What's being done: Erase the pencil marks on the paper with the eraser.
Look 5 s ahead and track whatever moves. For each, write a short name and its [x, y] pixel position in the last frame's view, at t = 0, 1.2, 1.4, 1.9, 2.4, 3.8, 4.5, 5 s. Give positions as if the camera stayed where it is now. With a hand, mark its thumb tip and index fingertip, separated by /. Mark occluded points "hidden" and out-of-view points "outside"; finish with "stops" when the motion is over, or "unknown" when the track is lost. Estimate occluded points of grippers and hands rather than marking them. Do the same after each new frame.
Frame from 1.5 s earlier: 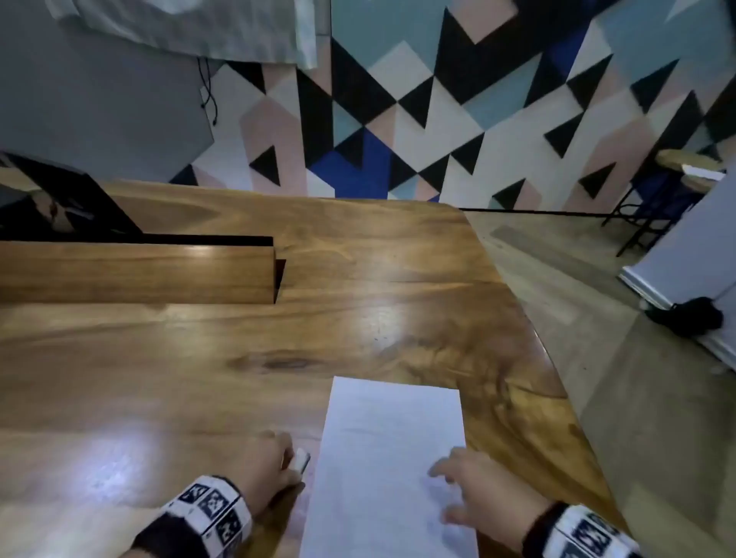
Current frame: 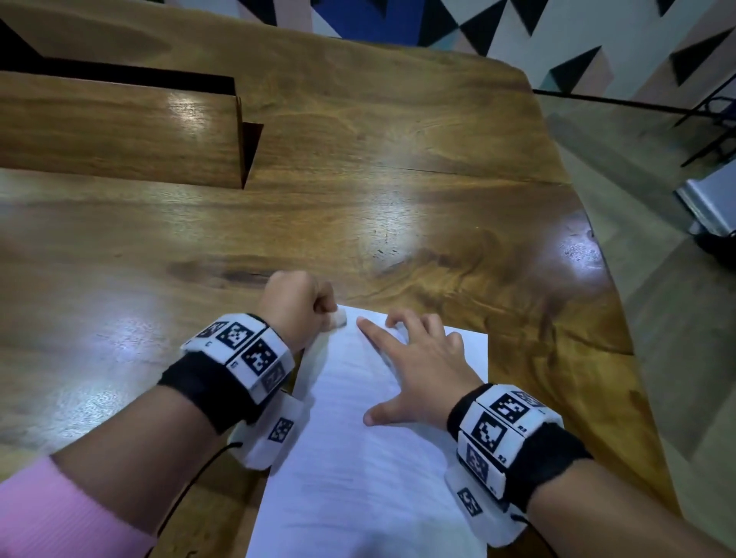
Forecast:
small white eraser: [336, 320] [345, 365] [350, 340] [325, 382] [336, 395] [357, 359] [353, 344] [362, 382]
white paper sheet with pencil marks: [379, 443] [379, 443] [379, 443] [357, 462] stops
left hand: [346, 314]/[333, 310] [354, 361]/[344, 361] [348, 334]/[347, 336] [318, 376]/[318, 384] [345, 393]/[340, 389] [365, 354]/[358, 354] [356, 340]/[352, 338] [370, 378]/[356, 382]
right hand: [361, 419]/[356, 316] [360, 422]/[358, 315] [360, 426]/[365, 311] [363, 441]/[360, 329] [367, 438]/[362, 326] [368, 437]/[363, 326] [366, 439]/[372, 323] [367, 441]/[372, 325]

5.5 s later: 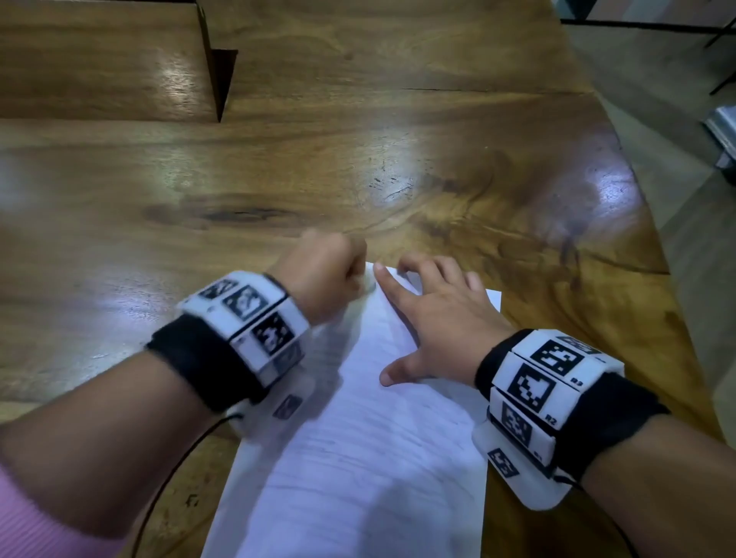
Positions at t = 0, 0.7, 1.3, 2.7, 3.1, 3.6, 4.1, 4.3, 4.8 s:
small white eraser: [367, 283] [365, 297] [370, 343] [381, 318] [386, 283] [389, 286] [382, 356] [390, 344] [395, 320]
left hand: [369, 279]/[362, 285] [364, 293]/[359, 296] [359, 338]/[351, 348] [385, 317]/[380, 307] [394, 284]/[383, 278] [392, 281]/[388, 277] [379, 345]/[382, 341] [394, 335]/[384, 330] [393, 315]/[392, 306]
right hand: [372, 378]/[371, 256] [371, 378]/[372, 256] [369, 377]/[370, 255] [400, 390]/[399, 274] [399, 391]/[398, 274] [400, 391]/[399, 275] [401, 390]/[402, 276] [400, 391]/[401, 276] [423, 418]/[433, 284]

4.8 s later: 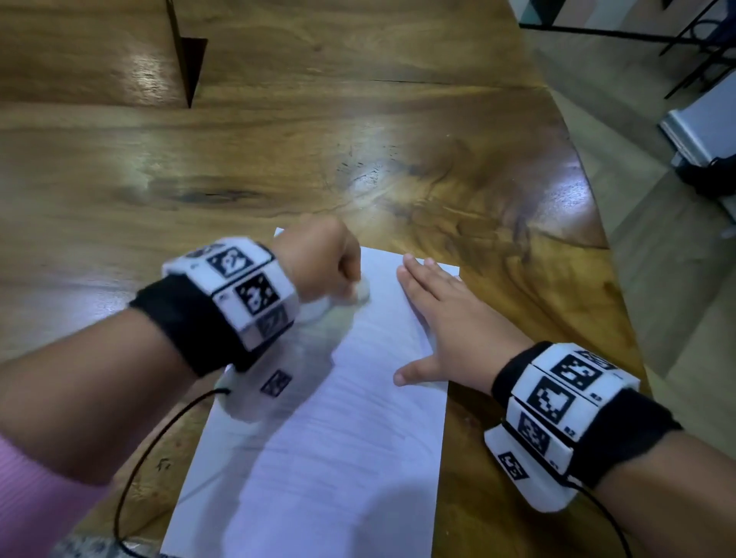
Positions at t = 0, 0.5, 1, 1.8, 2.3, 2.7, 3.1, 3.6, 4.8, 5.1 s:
small white eraser: [360, 291] [361, 267] [371, 259] [376, 260] [371, 331] [374, 288] [374, 319] [368, 343] [393, 310] [392, 340]
left hand: [358, 286]/[357, 278] [367, 270]/[363, 263] [378, 260]/[367, 254] [384, 259]/[375, 256] [375, 322]/[371, 317] [377, 283]/[373, 284] [375, 308]/[368, 314] [372, 334]/[367, 329] [395, 304]/[396, 298] [395, 333]/[392, 329]
right hand: [386, 381]/[397, 258] [387, 380]/[391, 258] [384, 377]/[386, 258] [384, 377]/[387, 258] [385, 378]/[387, 258] [384, 378]/[387, 258] [383, 379]/[386, 259] [385, 379]/[408, 256] stops

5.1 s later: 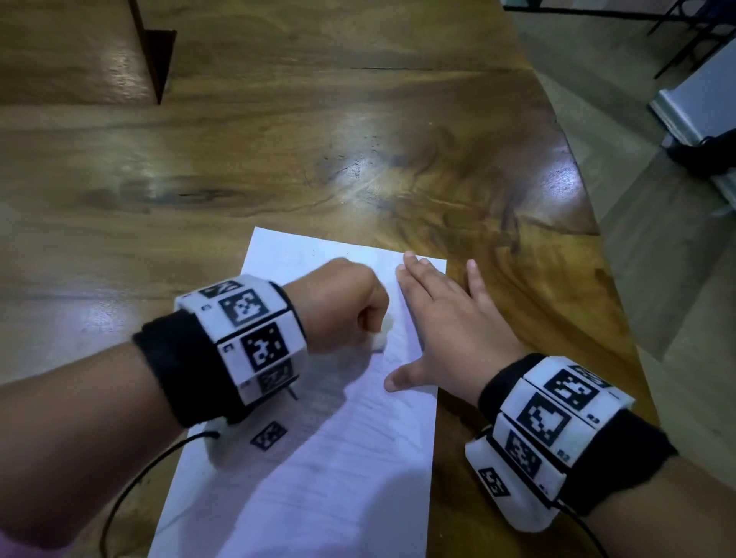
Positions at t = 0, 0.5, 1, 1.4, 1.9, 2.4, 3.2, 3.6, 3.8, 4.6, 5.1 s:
small white eraser: [378, 338] [387, 284] [376, 335] [374, 324] [400, 283] [407, 320] [403, 362] [402, 280] [388, 386] [404, 383] [364, 373]
left hand: [381, 331]/[377, 326] [383, 282]/[385, 280] [382, 330]/[369, 330] [380, 318]/[374, 310] [401, 285]/[399, 278] [412, 311]/[403, 310] [408, 352]/[399, 352] [404, 273]/[400, 265] [394, 379]/[381, 375] [398, 376]/[394, 381] [379, 376]/[364, 367]
right hand: [374, 382]/[394, 252] [373, 381]/[395, 253] [375, 381]/[395, 253] [387, 395]/[419, 256] [390, 403]/[420, 257] [390, 404]/[418, 256] [392, 403]/[419, 258] [393, 412]/[421, 259] [394, 413]/[420, 260] [394, 413]/[420, 260] [394, 384]/[420, 244]

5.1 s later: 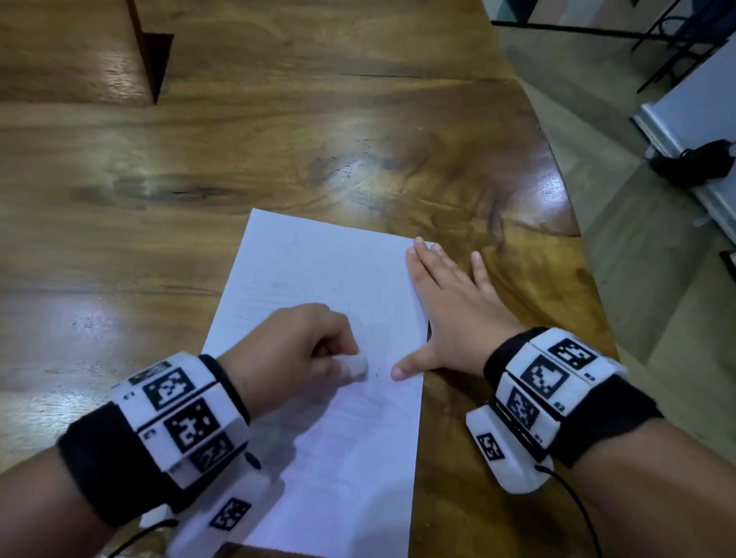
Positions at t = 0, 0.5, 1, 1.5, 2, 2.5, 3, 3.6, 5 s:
small white eraser: [353, 366] [382, 316] [402, 296] [392, 305] [388, 417] [402, 369] [403, 379] [400, 368] [360, 291]
white paper sheet with pencil marks: [301, 366] [314, 354] [310, 366] stops
left hand: [368, 369]/[353, 360] [385, 310]/[384, 296] [399, 281]/[400, 285] [386, 293]/[388, 289] [393, 403]/[384, 415] [400, 350]/[402, 351] [409, 361]/[404, 367] [400, 350]/[398, 348] [367, 281]/[366, 274]
right hand: [383, 378]/[409, 242] [383, 406]/[406, 259] [383, 406]/[405, 258] [384, 419]/[410, 262] [387, 441]/[403, 279] [388, 446]/[404, 279] [393, 454]/[405, 281] [394, 456]/[406, 279] [375, 428]/[377, 270]

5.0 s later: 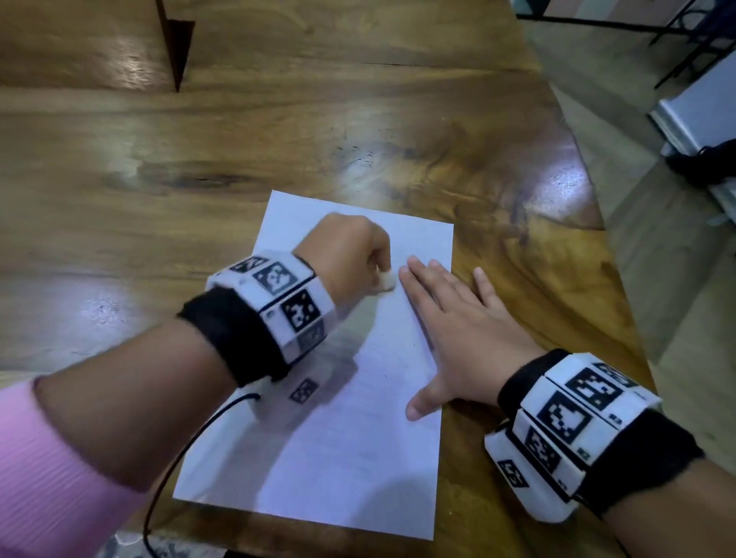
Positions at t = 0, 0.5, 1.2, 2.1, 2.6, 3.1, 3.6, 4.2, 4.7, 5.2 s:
small white eraser: [385, 281] [392, 294] [385, 291] [390, 391] [365, 381] [371, 274] [392, 281] [370, 335] [361, 331] [365, 282]
left hand: [393, 271]/[391, 264] [390, 283]/[390, 288] [393, 281]/[387, 277] [389, 374]/[381, 378] [356, 366]/[351, 369] [381, 274]/[376, 264] [391, 275]/[391, 271] [365, 318]/[369, 321] [350, 312]/[358, 315] [361, 268]/[366, 271]
right hand: [400, 417]/[401, 260] [403, 418]/[403, 263] [403, 419]/[404, 262] [403, 421]/[403, 263] [403, 420]/[404, 262] [374, 390]/[387, 247] [375, 391]/[397, 242] [377, 392]/[388, 245] stops

